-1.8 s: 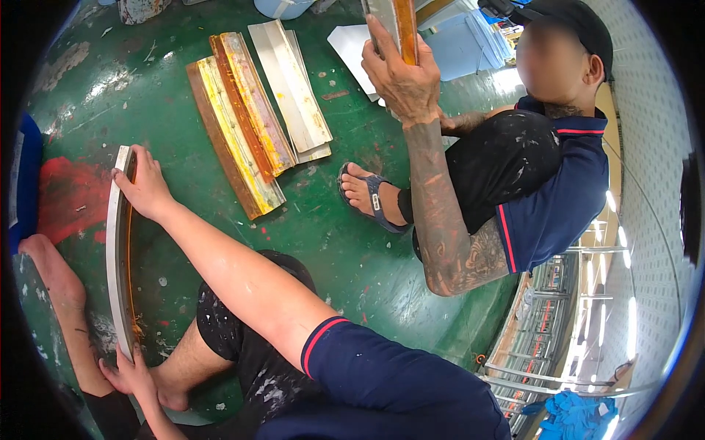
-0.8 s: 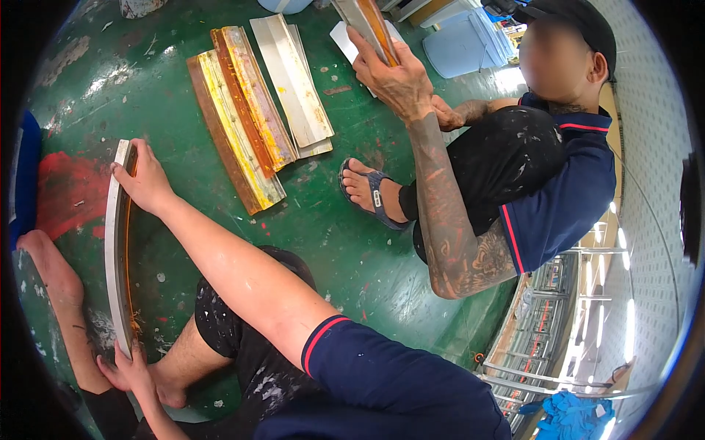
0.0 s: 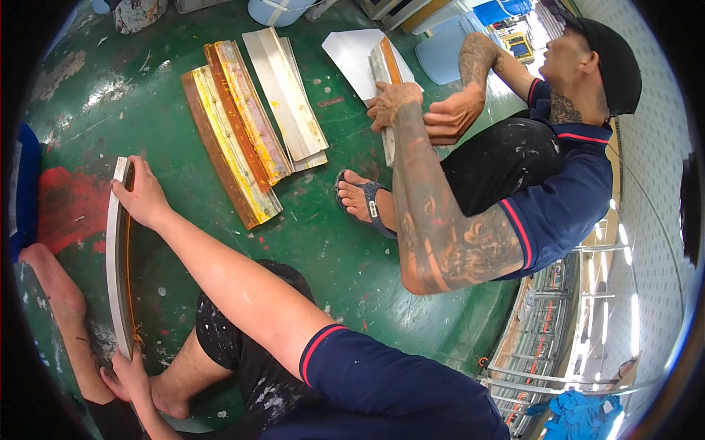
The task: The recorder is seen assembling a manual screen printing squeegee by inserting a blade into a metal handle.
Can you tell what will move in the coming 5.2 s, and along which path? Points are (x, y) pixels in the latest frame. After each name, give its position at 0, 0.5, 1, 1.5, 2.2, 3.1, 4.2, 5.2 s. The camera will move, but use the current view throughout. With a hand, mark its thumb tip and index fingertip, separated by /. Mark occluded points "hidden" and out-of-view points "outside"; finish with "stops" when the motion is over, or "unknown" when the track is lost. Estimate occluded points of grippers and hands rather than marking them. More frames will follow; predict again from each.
left hand: (135, 346)/(122, 342) (136, 344)/(125, 341) (137, 337)/(127, 334) (124, 361)/(130, 355) (127, 361)/(132, 352) (129, 358)/(141, 353) (139, 368)/(151, 365) (138, 358)/(150, 356)
right hand: (117, 183)/(132, 155) (118, 179)/(132, 159) (124, 169)/(139, 150) (124, 169)/(140, 149) unknown

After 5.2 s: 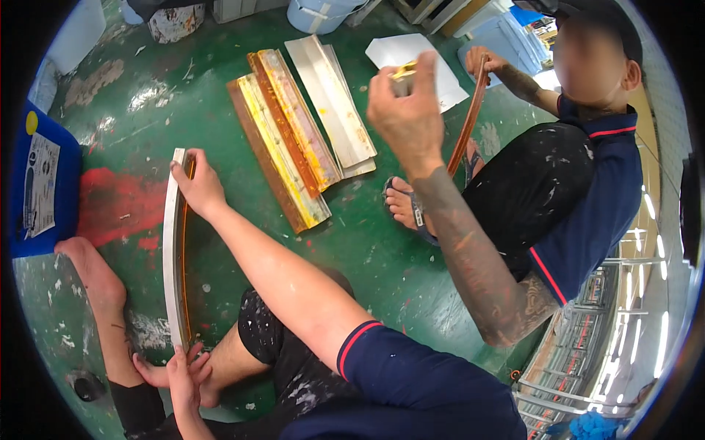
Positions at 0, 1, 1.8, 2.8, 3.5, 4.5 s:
metal squeegee with orange blade: (174, 249) (177, 248) (187, 243) (190, 227) (196, 226) (183, 223)
left hand: (175, 345)/(187, 344) (176, 341)/(188, 340) (174, 341)/(189, 343) (195, 306)/(180, 290) (201, 299)/(185, 287) (198, 263)/(176, 240)
right hand: (174, 163)/(191, 152) (178, 160)/(195, 150) (180, 164)/(197, 146) (189, 166)/(205, 146) (195, 171)/(221, 146) (411, 161)/(415, 153)

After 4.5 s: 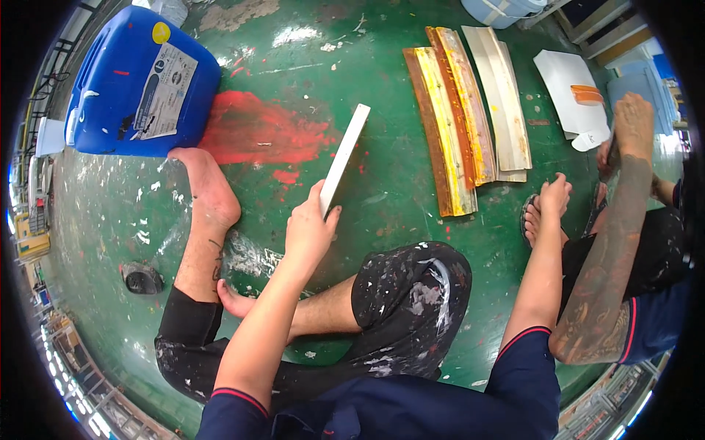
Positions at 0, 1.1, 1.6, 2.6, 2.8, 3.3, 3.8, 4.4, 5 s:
metal squeegee with orange blade: (339, 167) (311, 171) (302, 200) (308, 188) (308, 189) (302, 193) (304, 192) (311, 183) (296, 200)
metal hex key: hidden (475, 310) (437, 251) (354, 138) (357, 137) (355, 133) (360, 134) (354, 134) (352, 133)
left hand: (343, 209)/(326, 181) (310, 195)/(298, 172) (321, 169)/(307, 142) (333, 145)/(326, 119) (333, 144)/(325, 117) (324, 145)/(320, 117) (324, 144)/(319, 117) (334, 146)/(325, 116) (330, 144)/(328, 121)
right hand: (556, 184)/(561, 177) (489, 314)/(494, 312) (471, 241)/(473, 232) (367, 144)/(367, 139) (369, 142)/(368, 138) (367, 142)/(365, 138) (373, 135)/(369, 131) (371, 137)/(369, 133) (352, 146)/(362, 134)

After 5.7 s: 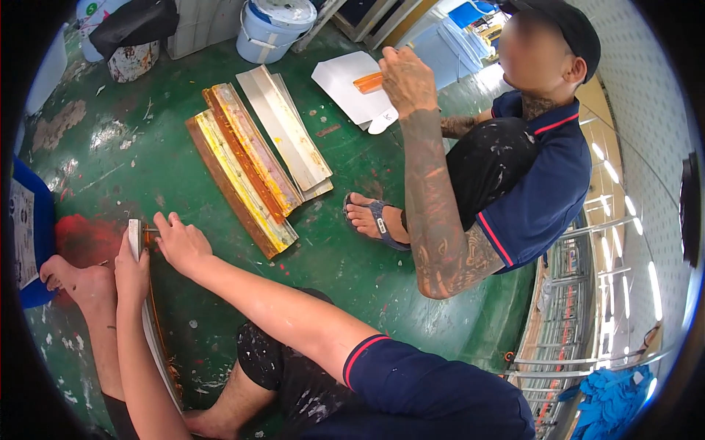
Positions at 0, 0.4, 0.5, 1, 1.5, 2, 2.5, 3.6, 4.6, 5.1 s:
metal hex key: (153, 230) (153, 232) (152, 228) (161, 224) (170, 220) (154, 223) (153, 223) (154, 235) hidden hidden
left hand: (143, 249)/(128, 224) (146, 252)/(131, 224) (147, 251)/(131, 223) (149, 250)/(133, 223) (150, 246)/(133, 224) (148, 245)/(131, 224) (148, 244)/(132, 224) (148, 295)/(132, 274) stops
right hand: (162, 237)/(166, 225) (160, 232)/(164, 230) (157, 234)/(164, 231) (160, 233)/(159, 234) (171, 224)/(173, 233) (161, 226)/(165, 221) (164, 224)/(163, 221) (161, 243)/(159, 240) (162, 282)/(162, 280) (163, 279)/(163, 277)

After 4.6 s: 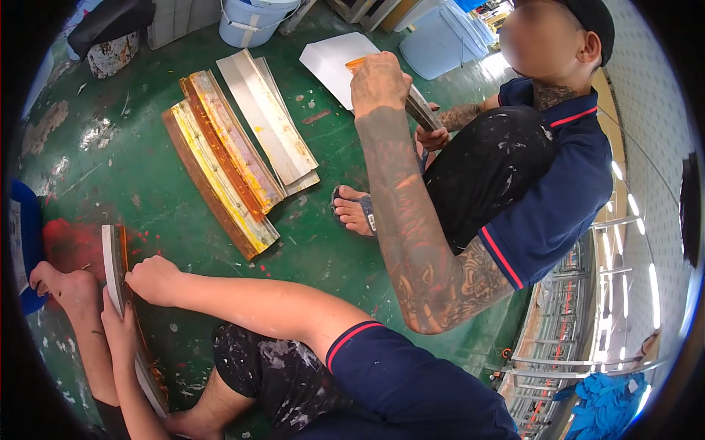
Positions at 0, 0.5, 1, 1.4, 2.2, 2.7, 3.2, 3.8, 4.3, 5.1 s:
right hand: (143, 286)/(144, 283) (144, 283)/(145, 280) (145, 274)/(142, 268) (145, 281)/(141, 273) (145, 276)/(140, 285) (142, 283)/(142, 277) (143, 278)/(140, 270) (145, 286)/(143, 278) (145, 289)/(142, 281) (139, 280)/(138, 275)

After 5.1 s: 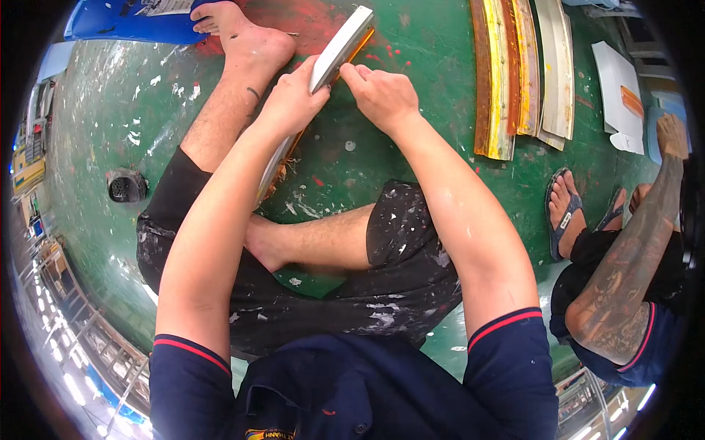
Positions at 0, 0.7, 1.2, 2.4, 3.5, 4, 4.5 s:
metal squeegee with orange blade: (308, 99) (305, 104) (302, 106) (308, 103) (307, 113) stops
right hand: (351, 80)/(353, 76) (362, 86)/(347, 77) (373, 87)/(372, 88) (375, 90)/(364, 74) (362, 74)/(342, 83) (368, 85)/(361, 72) (361, 84)/(356, 73)

